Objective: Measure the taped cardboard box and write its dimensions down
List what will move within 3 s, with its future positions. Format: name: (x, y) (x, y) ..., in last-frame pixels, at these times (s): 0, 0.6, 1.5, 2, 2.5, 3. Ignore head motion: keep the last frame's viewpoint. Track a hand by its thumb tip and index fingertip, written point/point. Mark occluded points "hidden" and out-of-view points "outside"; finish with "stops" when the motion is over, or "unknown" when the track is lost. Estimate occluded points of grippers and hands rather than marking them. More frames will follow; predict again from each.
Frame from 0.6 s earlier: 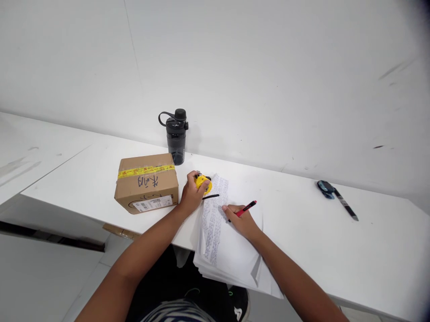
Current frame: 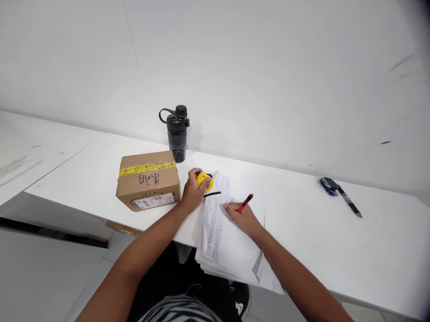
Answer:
yellow tape measure: (205, 181) (205, 182) (203, 183) (156, 221) (157, 184) (190, 159)
red and black pen: (244, 205) (253, 207) (241, 186) stops
left hand: (208, 179)/(199, 170) (208, 179)/(200, 171) (213, 189)/(198, 178) (133, 229)/(141, 200) (64, 203)/(71, 215) (118, 174)/(119, 186)
right hand: (223, 204)/(240, 214) (233, 194)/(232, 200) (242, 188)/(248, 177) (160, 234)/(162, 201) (165, 191)/(157, 174) (191, 164)/(185, 144)

